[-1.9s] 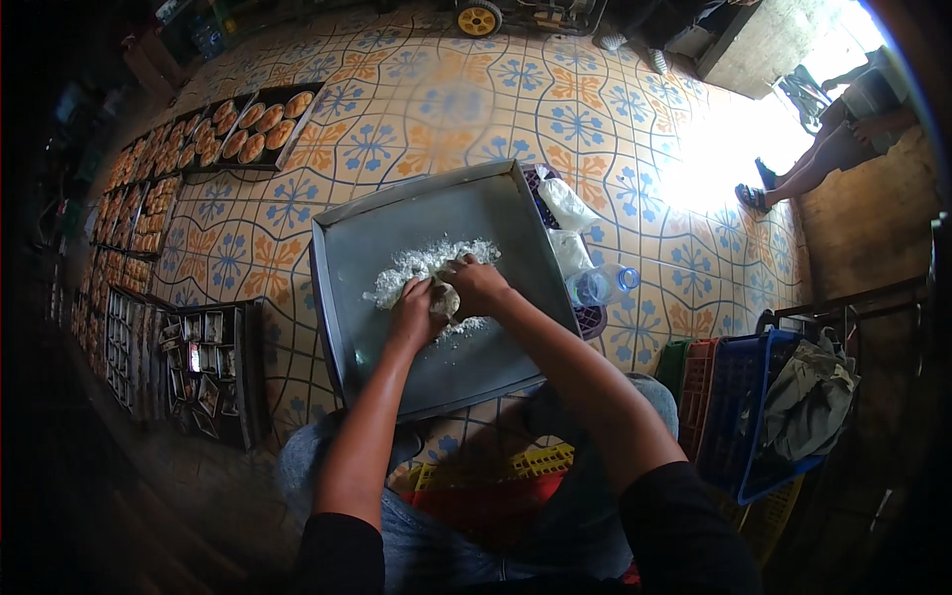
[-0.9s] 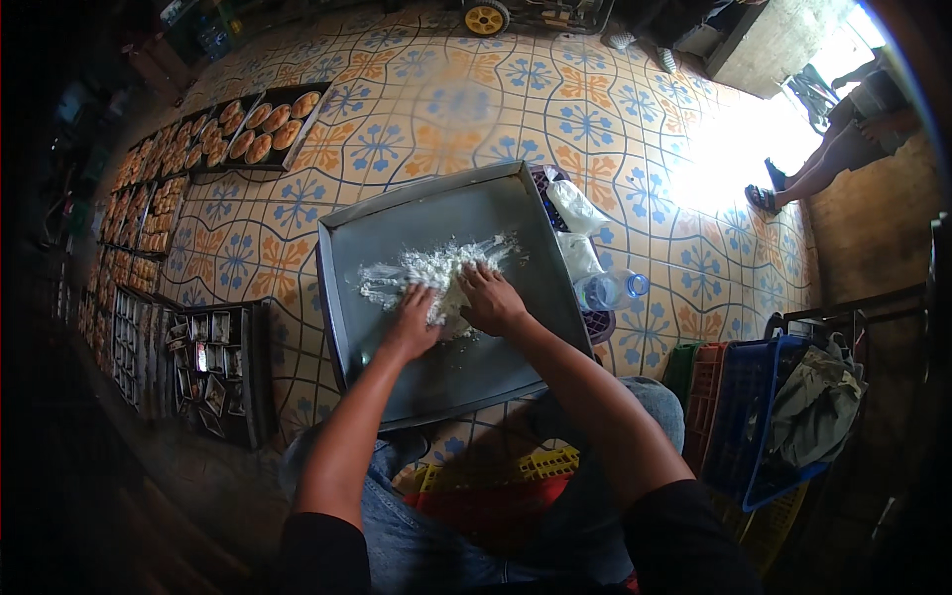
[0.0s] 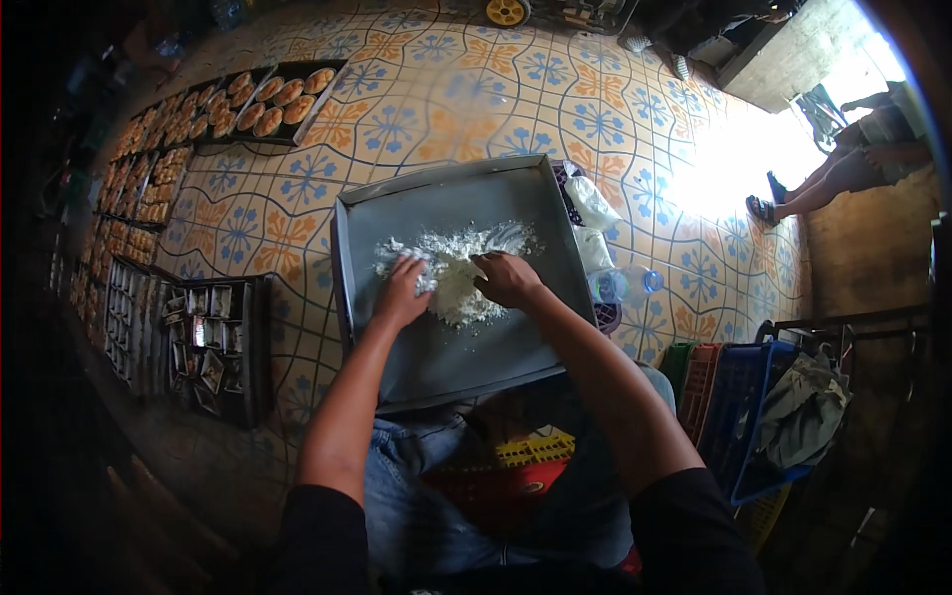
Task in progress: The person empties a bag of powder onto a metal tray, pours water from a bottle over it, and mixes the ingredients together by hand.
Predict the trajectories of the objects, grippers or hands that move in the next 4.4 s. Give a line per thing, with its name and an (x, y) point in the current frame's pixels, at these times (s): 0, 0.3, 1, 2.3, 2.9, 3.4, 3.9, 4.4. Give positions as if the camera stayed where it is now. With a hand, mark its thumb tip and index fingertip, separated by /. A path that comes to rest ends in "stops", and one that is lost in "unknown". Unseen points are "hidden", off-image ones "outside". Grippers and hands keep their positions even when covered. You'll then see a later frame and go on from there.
white flour dough: (454, 283) (456, 294) (448, 289) (464, 295) stops
left hand: (428, 293)/(425, 260) (447, 297)/(446, 273) (423, 281)/(415, 259) (452, 275)/(451, 265) (452, 277)/(450, 262) (450, 310)/(462, 283) (456, 290)/(457, 274) (450, 286)/(456, 270)
right hand: (477, 278)/(479, 256) (477, 278)/(473, 257) (461, 279)/(463, 268) (481, 287)/(473, 277) (486, 283)/(484, 272) (493, 309)/(483, 281) (481, 297)/(476, 283) (491, 285)/(486, 273)

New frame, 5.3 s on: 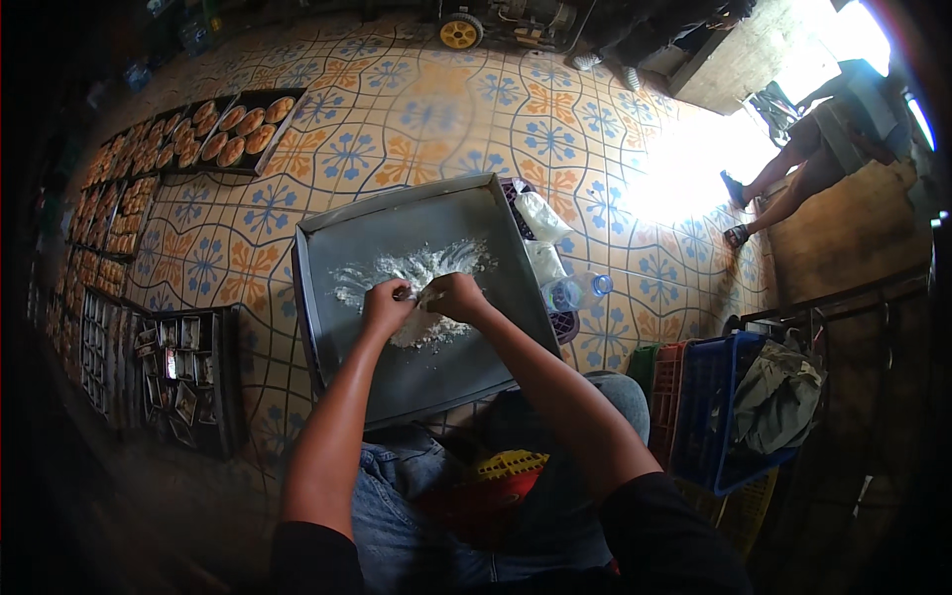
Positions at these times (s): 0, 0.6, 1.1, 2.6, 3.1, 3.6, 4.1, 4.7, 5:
clear plastic water bottle: (573, 292) (573, 292) (573, 292) (561, 280) (398, 291) (385, 336) (375, 338) (367, 345) (367, 345)
left hand: (405, 303)/(403, 290) (411, 321)/(406, 300) (390, 324)/(365, 283) (556, 304)/(547, 266) (400, 295)/(393, 263) (388, 329)/(379, 309) (389, 337)/(373, 314) (379, 348)/(362, 322) (378, 352)/(361, 327)
right hand: (425, 313)/(424, 297) (431, 315)/(438, 302) (452, 290)/(471, 254) (438, 315)/(442, 293) (457, 307)/(463, 290) (448, 299)/(452, 283) (454, 291)/(459, 276) (437, 301)/(432, 291) (436, 304)/(430, 291)

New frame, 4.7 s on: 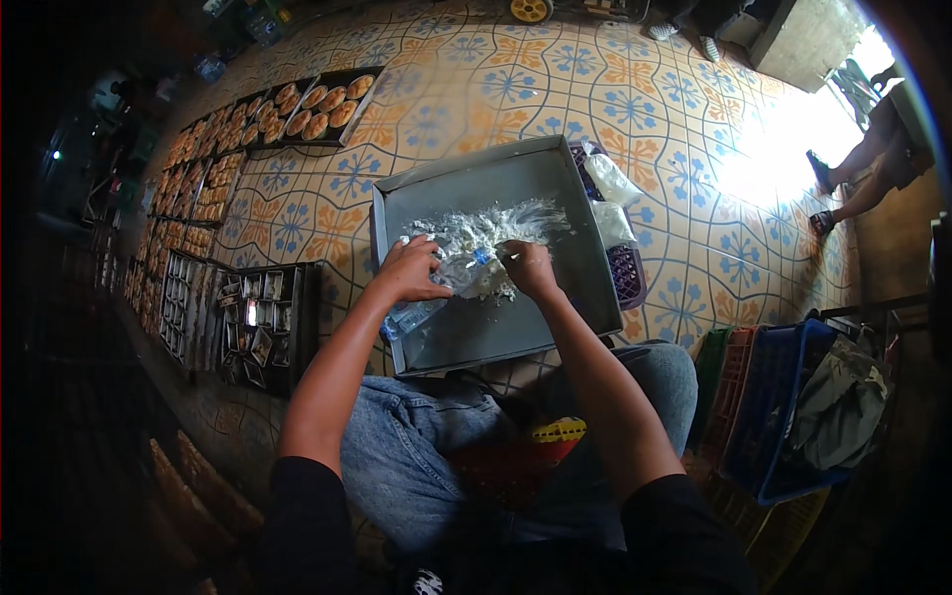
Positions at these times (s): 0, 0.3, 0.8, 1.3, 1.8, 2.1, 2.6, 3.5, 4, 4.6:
clear plastic water bottle: (433, 292) (432, 291) (426, 290) (430, 266) (475, 185) (585, 188) (641, 259) (631, 250) stops
white flour dough: (482, 268) (484, 268) (487, 266) (488, 261) (477, 266) (465, 254) (486, 262) (487, 262) (491, 274) (484, 272)
left hand: (445, 296)/(433, 272) (444, 300)/(431, 276) (438, 300)/(428, 274) (426, 283)/(426, 256) (477, 210)/(468, 176) (590, 222)/(583, 178) (637, 283)/(636, 240) (605, 260)/(599, 218) (480, 293)/(490, 248) (477, 258)/(476, 246)
right hand: (506, 256)/(502, 247) (505, 259)/(500, 247) (511, 257)/(509, 242) (506, 253)/(516, 237) (495, 265)/(498, 247) (497, 267)/(499, 259) (507, 258)/(512, 244) (518, 237)/(519, 216) (505, 278)/(500, 258) (494, 267)/(492, 251)

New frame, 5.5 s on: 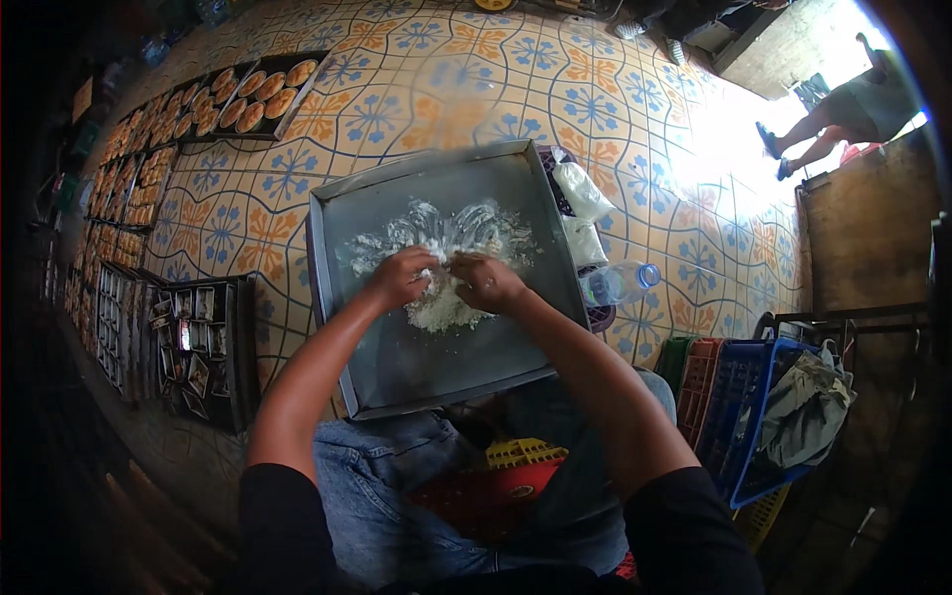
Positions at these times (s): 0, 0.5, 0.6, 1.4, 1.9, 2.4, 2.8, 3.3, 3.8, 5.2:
left hand: (421, 282)/(429, 264) (396, 271)/(390, 238) (404, 282)/(400, 246) (421, 275)/(422, 241) (437, 293)/(414, 268) (412, 264)/(414, 261) (426, 307)/(421, 275) (427, 296)/(420, 270) (448, 316)/(439, 276) (372, 280)/(423, 279)
right hand: (454, 291)/(446, 267) (477, 265)/(477, 226) (461, 275)/(459, 235) (445, 277)/(437, 250) (458, 300)/(468, 266) (440, 272)/(440, 271) (443, 305)/(437, 286) (445, 305)/(432, 292) (463, 264)/(438, 273) (434, 323)/(436, 284)

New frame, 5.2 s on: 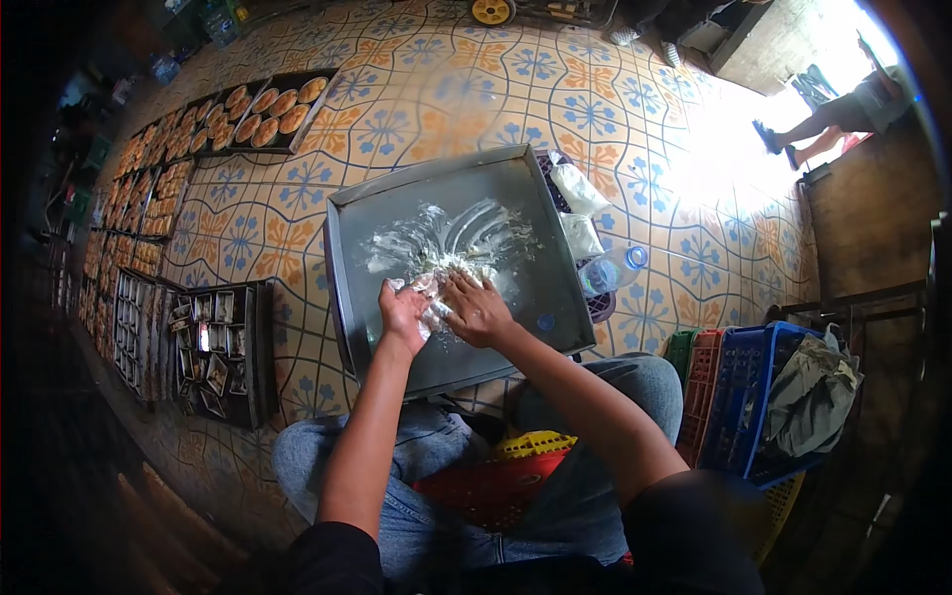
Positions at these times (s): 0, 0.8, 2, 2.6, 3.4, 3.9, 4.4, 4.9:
left hand: (387, 276)/(435, 275) (407, 269)/(448, 266) (403, 253)/(454, 257) (396, 250)/(444, 250) (375, 253)/(417, 242) (370, 252)/(414, 238) (339, 264)/(393, 246) (401, 264)/(416, 254)
right hand: (444, 315)/(447, 279) (447, 321)/(440, 282) (459, 299)/(454, 268) (465, 289)/(463, 264) (454, 304)/(449, 277) (473, 263)/(470, 249) (491, 241)/(463, 247) (487, 245)/(461, 253)

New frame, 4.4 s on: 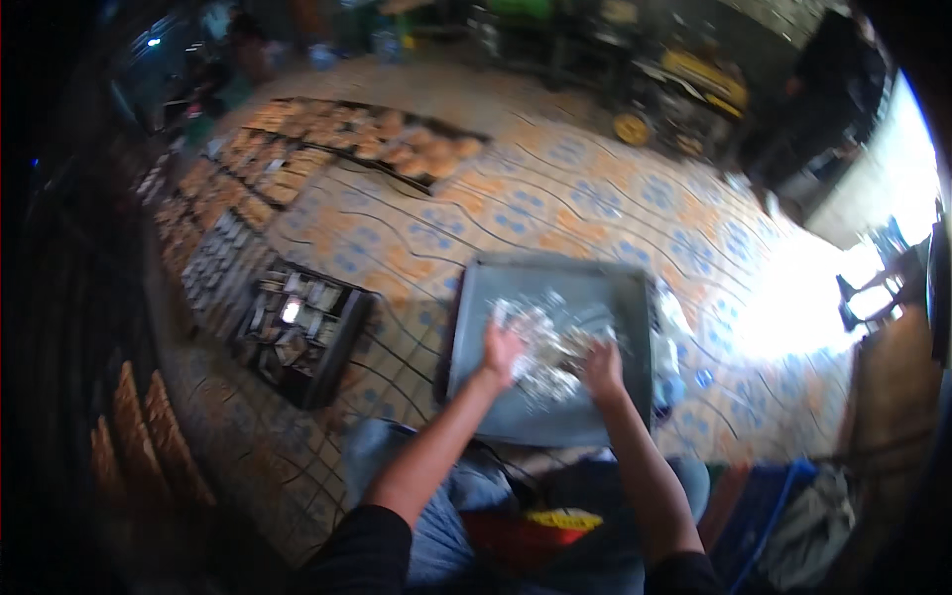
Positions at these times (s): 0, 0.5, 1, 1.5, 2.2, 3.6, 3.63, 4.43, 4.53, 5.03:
white flour dough: (550, 369) (548, 372) (573, 373) (568, 377) (564, 373) (556, 378) (554, 376) (559, 378) (551, 378) (554, 387)
left hand: (485, 311)/(529, 316) (528, 332)/(540, 329) (558, 372)/(560, 361) (549, 378)/(555, 368) (554, 374)/(561, 348) (545, 369)/(549, 353) (543, 367)/(548, 351) (545, 359)/(543, 353) (548, 362)/(545, 358) (544, 396)/(552, 369)
right hand: (600, 340)/(574, 338) (599, 342)/(574, 341) (590, 335)/(563, 343) (609, 334)/(607, 328) (582, 368)/(579, 357) (566, 369)/(570, 363) (566, 368)/(569, 363) (571, 364)/(572, 358) (569, 366)/(574, 362) (563, 395)/(559, 372)

